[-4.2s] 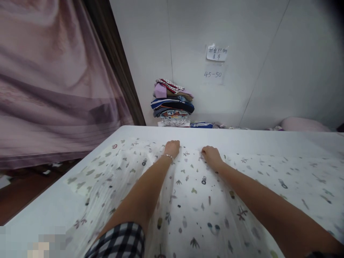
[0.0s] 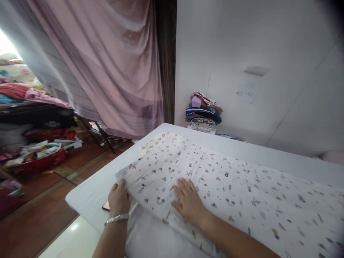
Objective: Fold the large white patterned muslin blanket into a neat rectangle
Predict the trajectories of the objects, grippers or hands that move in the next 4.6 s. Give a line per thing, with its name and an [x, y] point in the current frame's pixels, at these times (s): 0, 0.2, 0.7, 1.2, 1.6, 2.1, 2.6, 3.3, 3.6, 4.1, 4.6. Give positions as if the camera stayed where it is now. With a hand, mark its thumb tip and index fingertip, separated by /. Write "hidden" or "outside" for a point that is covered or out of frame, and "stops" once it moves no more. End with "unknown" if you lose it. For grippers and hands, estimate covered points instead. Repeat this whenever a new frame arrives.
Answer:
white patterned muslin blanket: [231, 197] [232, 197] [229, 188] [227, 185] [226, 183] [226, 182] [226, 183] [221, 185] stops
left hand: [126, 182]/[125, 182] [125, 182]/[125, 179] [152, 157]/[147, 149] [187, 146]/[186, 141] [194, 142]/[195, 141] [194, 143]/[194, 145] [193, 142]/[194, 143] stops
right hand: [173, 204]/[174, 187] [180, 186]/[182, 174] [191, 172]/[194, 165] [191, 173]/[192, 162] [190, 175]/[190, 166] [190, 175]/[190, 166] [189, 176]/[190, 164] [217, 152]/[215, 152] [214, 150]/[213, 152] [213, 149]/[212, 151] [211, 147]/[211, 150]

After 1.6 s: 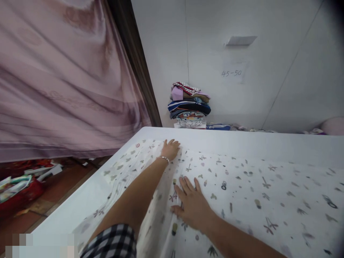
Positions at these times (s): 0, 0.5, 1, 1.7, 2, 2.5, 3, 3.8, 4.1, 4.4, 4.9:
white patterned muslin blanket: [226, 201] [226, 199] [226, 199] [221, 199] [221, 199] [220, 199] [218, 199] [216, 200] [210, 195] stops
left hand: [178, 148]/[180, 145] [179, 149]/[180, 150] [178, 147]/[181, 147] [179, 147]/[180, 147] [179, 144]/[180, 146] [179, 145]/[180, 146] [180, 145]/[179, 146] [181, 145]/[178, 146] [175, 146]/[174, 146] [169, 145]/[170, 144] [165, 145]/[165, 143]
right hand: [172, 206]/[174, 185] [173, 206]/[174, 185] [172, 208]/[174, 184] [209, 155]/[207, 154] [205, 153]/[205, 155] [204, 152]/[204, 153] [201, 149]/[202, 152] [199, 148]/[198, 149] [197, 149]/[198, 150] [196, 150]/[197, 153] [196, 152]/[197, 152]

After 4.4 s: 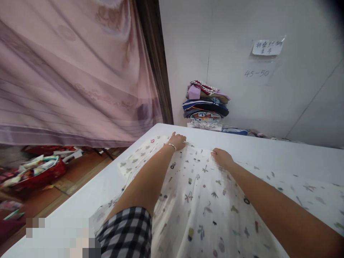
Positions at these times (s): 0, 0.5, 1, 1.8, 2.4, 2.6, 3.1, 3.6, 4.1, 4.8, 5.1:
white patterned muslin blanket: [226, 204] [225, 204] [224, 204] [223, 206] [218, 205] [217, 204] [213, 203] [212, 207] [220, 226] [227, 245] [225, 247]
left hand: [184, 143]/[185, 142] [180, 143]/[180, 141] [174, 140]/[172, 139] [176, 136]/[173, 138] [174, 138]/[169, 140] [174, 138]/[169, 140] [163, 135]/[160, 137] [172, 143]/[167, 143] [168, 148]/[160, 158] [169, 152]/[172, 155] [167, 151]/[166, 155]
right hand: [213, 153]/[213, 156] [212, 155]/[212, 154] [212, 155]/[213, 154] [193, 148]/[194, 143] [187, 141]/[187, 143] [184, 143]/[186, 144] [189, 144]/[188, 148] [172, 140]/[169, 140] [174, 145]/[172, 146] [176, 153]/[174, 151] [174, 154]/[171, 154]

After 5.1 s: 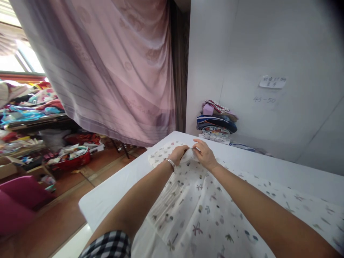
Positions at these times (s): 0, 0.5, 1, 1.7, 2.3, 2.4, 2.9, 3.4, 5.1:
white patterned muslin blanket: [223, 208] [222, 207] [223, 211] [241, 224] [249, 226] [251, 228] outside outside [231, 208]
left hand: [189, 148]/[188, 150] [193, 147]/[189, 152] [168, 163]/[166, 163] [154, 185]/[154, 183] [154, 186]/[151, 185] [154, 187]/[150, 187] [216, 239]/[204, 235] [254, 238]/[237, 235] unknown
right hand: [195, 149]/[193, 149] [196, 145]/[196, 145] [200, 134]/[197, 129] [216, 129]/[212, 126] [224, 133]/[221, 129] [225, 133]/[222, 129] [250, 135]/[250, 132] [277, 148]/[274, 144] [204, 124]/[202, 122]

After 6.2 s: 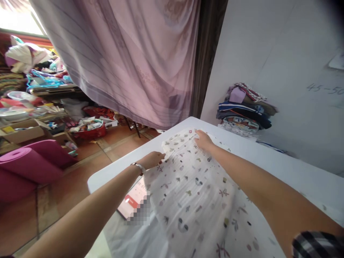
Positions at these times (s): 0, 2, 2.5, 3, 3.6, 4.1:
white patterned muslin blanket: [220, 201] [260, 227] [265, 239] [259, 226] [256, 221] [256, 222]
left hand: [166, 155]/[164, 162] [177, 148]/[174, 151] unknown

